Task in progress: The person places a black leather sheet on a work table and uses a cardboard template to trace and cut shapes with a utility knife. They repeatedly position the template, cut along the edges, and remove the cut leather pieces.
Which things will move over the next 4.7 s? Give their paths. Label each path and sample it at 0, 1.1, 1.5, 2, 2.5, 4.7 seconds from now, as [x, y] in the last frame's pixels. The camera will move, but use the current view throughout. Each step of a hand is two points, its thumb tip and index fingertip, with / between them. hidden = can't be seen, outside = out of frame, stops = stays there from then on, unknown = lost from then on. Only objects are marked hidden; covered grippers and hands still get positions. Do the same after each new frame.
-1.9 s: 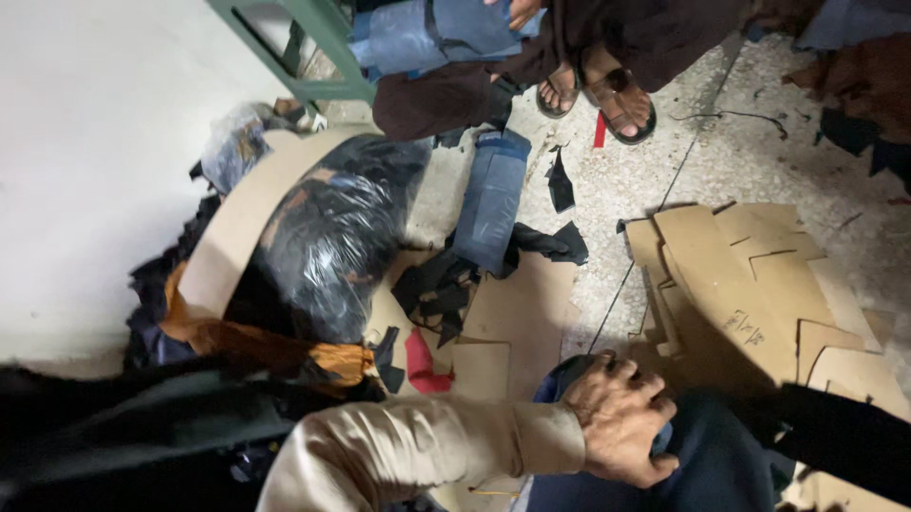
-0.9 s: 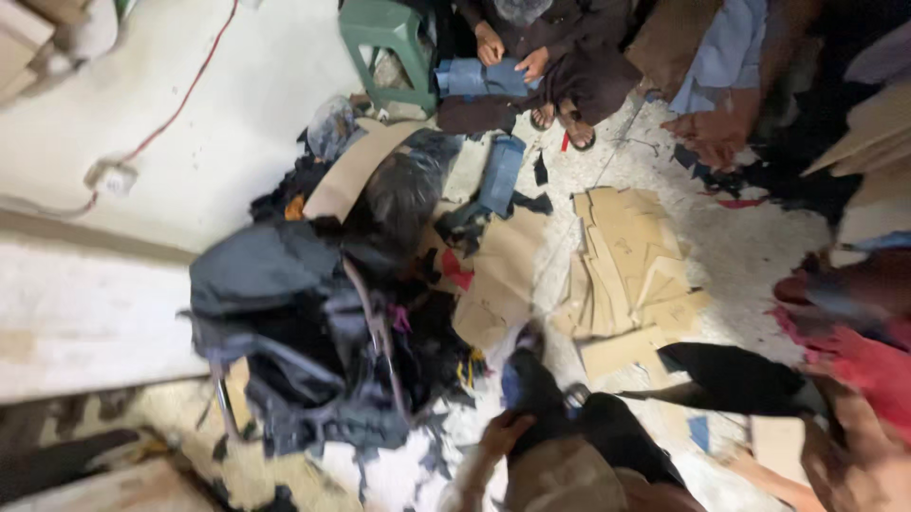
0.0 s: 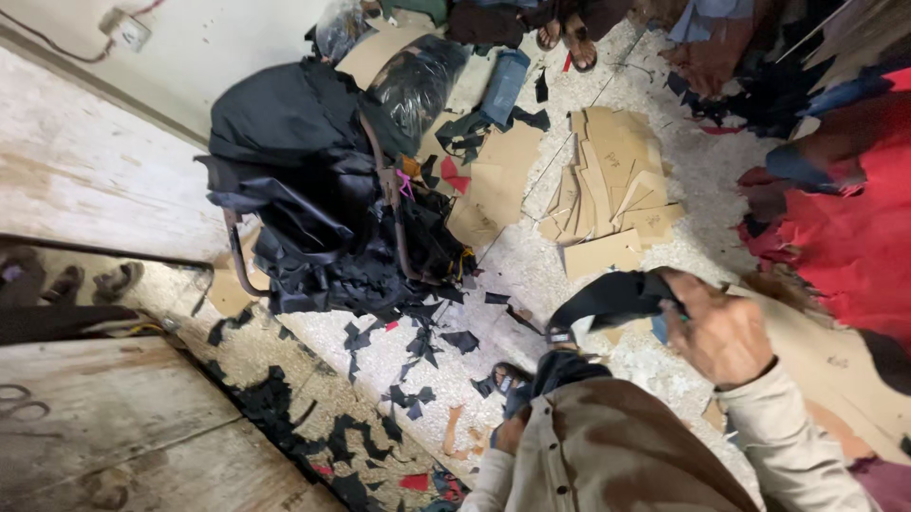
wide black leather strip: [615, 299] [489, 282] [323, 335] [65, 353] outside hidden
teal utility knife: hidden hidden [358, 248] [58, 327] outside hidden
left hand: [556, 405]/[545, 390] [494, 364]/[435, 327] [316, 417]/[306, 406] [146, 458]/[159, 444] outside outside
right hand: [668, 307]/[669, 279] [508, 320]/[479, 306] [346, 287]/[311, 284] [23, 298]/outside outside outside

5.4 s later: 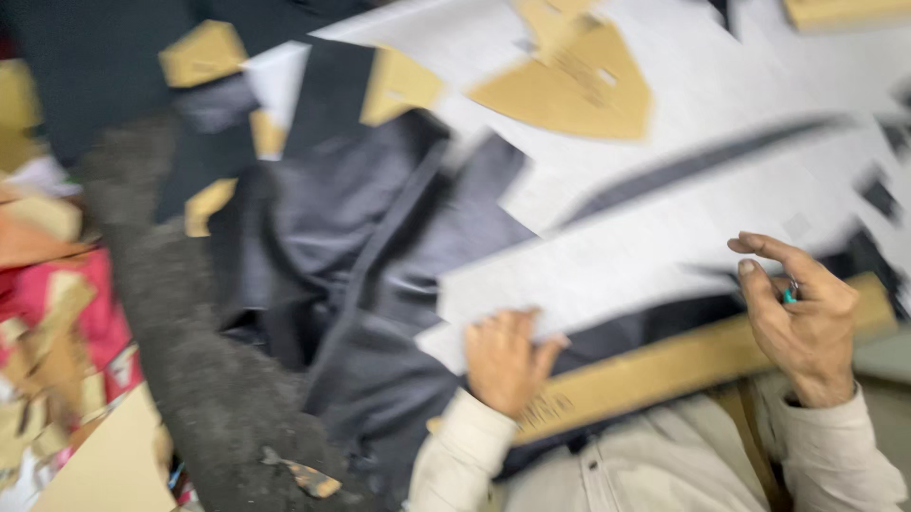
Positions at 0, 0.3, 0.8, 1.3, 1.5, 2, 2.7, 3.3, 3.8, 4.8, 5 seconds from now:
teal utility knife: [790, 294] [818, 425] [759, 456] outside outside outside [895, 199] [854, 195] outside [593, 194] [617, 227]
long narrow cardboard template: [676, 366] [676, 366] [651, 362] outside outside [844, 463] [844, 463] hidden hidden hidden hidden
large black leather sheet: [391, 292] [391, 292] [391, 292] [391, 292] [391, 292] [391, 292] [526, 350] [555, 328] [574, 304] [536, 316] [536, 316]
left hand: [565, 339]/[535, 308] [557, 368]/[534, 327] [579, 399]/[563, 374] outside/[774, 491] [686, 470]/[679, 428] outside/[660, 491] [341, 344]/[298, 363] [343, 308]/[282, 306] [807, 333]/[756, 242] [570, 208]/[561, 212] [570, 210]/[562, 206]
right hand: [745, 258]/[743, 233] [790, 392]/[796, 370] [732, 446]/[733, 411] outside outside [819, 487]/[825, 482] [851, 200]/[864, 197] [838, 183]/[848, 184] [889, 151]/[906, 145] [598, 210]/[599, 193] [618, 232]/[619, 213]

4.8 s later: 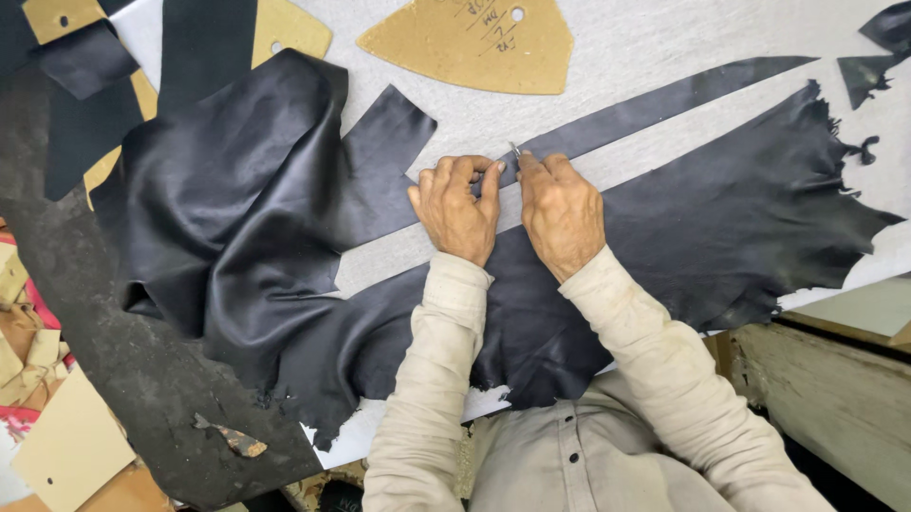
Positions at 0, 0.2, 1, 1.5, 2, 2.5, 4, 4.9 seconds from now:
teal utility knife: [518, 154] [537, 192] [583, 155] [604, 147] [699, 115] [878, 71] [676, 272] [665, 147]
thin black leather strap: hidden hidden [613, 138] [620, 140] [544, 179] [567, 170] [602, 134] [519, 211]
left hand: [499, 168]/[489, 173] [497, 171]/[488, 167] [466, 209]/[451, 212] [452, 221]/[437, 226] [447, 228]/[431, 230] [433, 234]/[417, 239] [470, 198]/[460, 197] [424, 261]/[414, 263]
right hand: [524, 171]/[525, 152] [538, 197]/[539, 176] [508, 196]/[486, 183] [526, 194]/[507, 174] [607, 159]/[586, 140] [763, 113]/[739, 93] [662, 268]/[668, 254] [579, 193]/[560, 178]

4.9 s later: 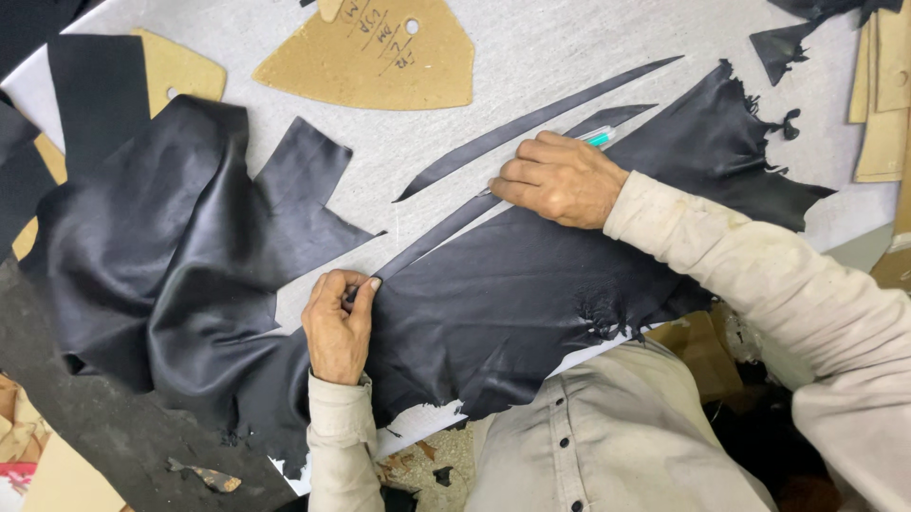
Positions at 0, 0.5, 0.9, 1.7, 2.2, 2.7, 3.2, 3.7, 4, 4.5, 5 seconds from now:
teal utility knife: [594, 139] [679, 104] outside [718, 383] [819, 294] outside [731, 316] [748, 283] [779, 133] [753, 86] [725, 111]
large black leather sheet: [399, 327] [399, 327] [399, 327] [399, 327] [399, 327] [399, 327] [399, 327] [399, 327] [399, 313] [401, 298] [388, 278]
thin black leather strap: [463, 218] [481, 212] [484, 206] [516, 323] hidden hidden hidden hidden hidden hidden hidden
pointed black leather offcut: [527, 121] [527, 121] [527, 121] [527, 121] [527, 121] [527, 121] [515, 107] [570, 185] [557, 380] hidden hidden
small black leather sliver: hidden hidden [597, 130] [597, 130] [597, 130] [540, 159] [521, 162] [493, 239] hidden hidden hidden
left hand: [373, 281]/[363, 284] [365, 292]/[354, 293] [365, 285]/[353, 285] [331, 241]/[322, 231] [545, 117]/[535, 99] [482, 105]/[475, 104] [480, 93]/[478, 92] [540, 249]/[531, 244] [386, 370]/[358, 361] [284, 354]/[257, 361] [228, 335]/[206, 339]
right hand: [515, 195]/[494, 183] [583, 163]/[564, 147] [757, 90]/[743, 65] [682, 391]/[664, 388] unknown

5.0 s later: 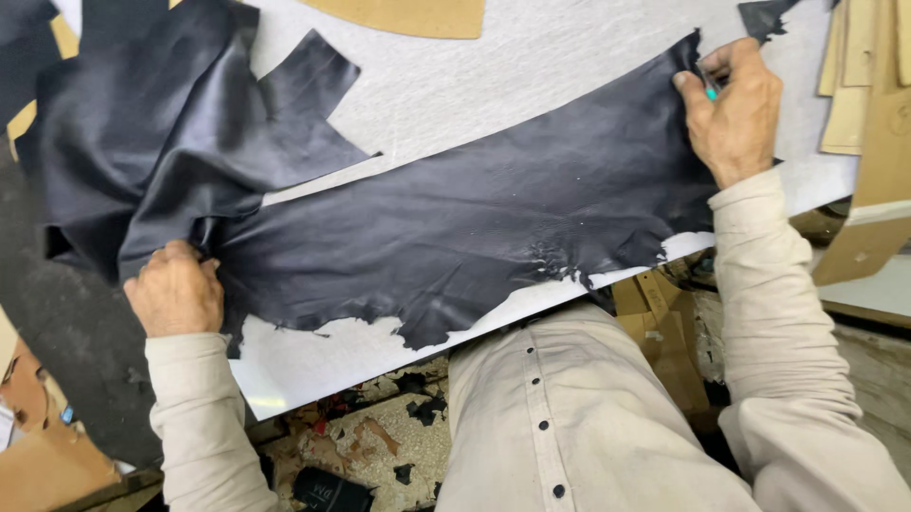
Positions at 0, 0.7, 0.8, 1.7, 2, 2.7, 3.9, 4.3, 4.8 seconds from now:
teal utility knife: [710, 91] [716, 108] [716, 105] [850, 176] [809, 218] hidden hidden hidden [712, 356]
large black leather sheet: [377, 228] [420, 222] [425, 222] [406, 227] stops
triangular cardboard template: [406, 14] [406, 14] [406, 14] [406, 14] [406, 14] [406, 14] [406, 14] [406, 14] outside
left hand: [209, 261]/[186, 260] [734, 256]/[702, 158] [754, 264]/[724, 167] [629, 264]/[583, 145] [616, 303]/[590, 187] [675, 218]/[655, 136] [688, 190]/[686, 88] [696, 275]/[709, 180] [370, 43]/outside
right hand: [693, 85]/[714, 74] [676, 90]/[705, 81] [680, 83]/[707, 78] [665, 226]/[702, 99] [654, 251]/[662, 170] [671, 286]/[678, 243] [634, 369]/[631, 355] [675, 341]/[665, 325] [676, 338]/[675, 317]

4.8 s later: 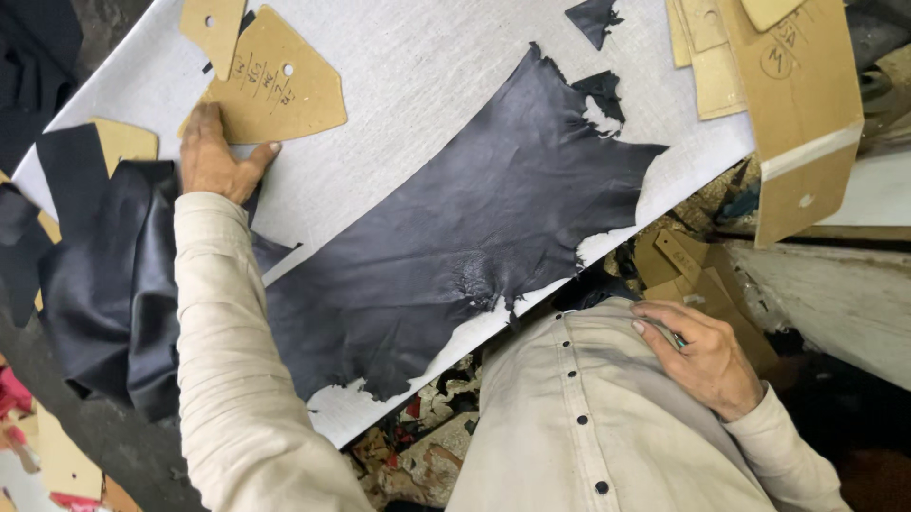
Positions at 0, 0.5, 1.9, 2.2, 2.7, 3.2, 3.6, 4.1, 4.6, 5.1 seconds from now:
teal utility knife: [679, 340] hidden [577, 292] [586, 296] [673, 303] [603, 344] [569, 319] [563, 286] hidden hidden
triangular cardboard template: [270, 88] [262, 102] [514, 166] [516, 162] [635, 149] [484, 181] [484, 174] [505, 164] [503, 164] [509, 159]
left hand: [283, 141]/[208, 88] [242, 150]/[229, 130] [440, 180]/[439, 148] [428, 171]/[439, 147] [473, 256]/[504, 227] [490, 270]/[490, 226] [439, 215]/[439, 185] [442, 193]/[436, 151] [438, 229]/[430, 178] [441, 229]/[439, 178]
right hand: [640, 329]/[635, 307] [571, 365]/[572, 345] [539, 277]/[548, 258] [549, 268]/[552, 251] [653, 257]/[658, 238] [517, 318]/[514, 292] [543, 293]/[551, 263] [545, 276]/[565, 233] [537, 273]/[552, 226] [540, 268]/[561, 214]

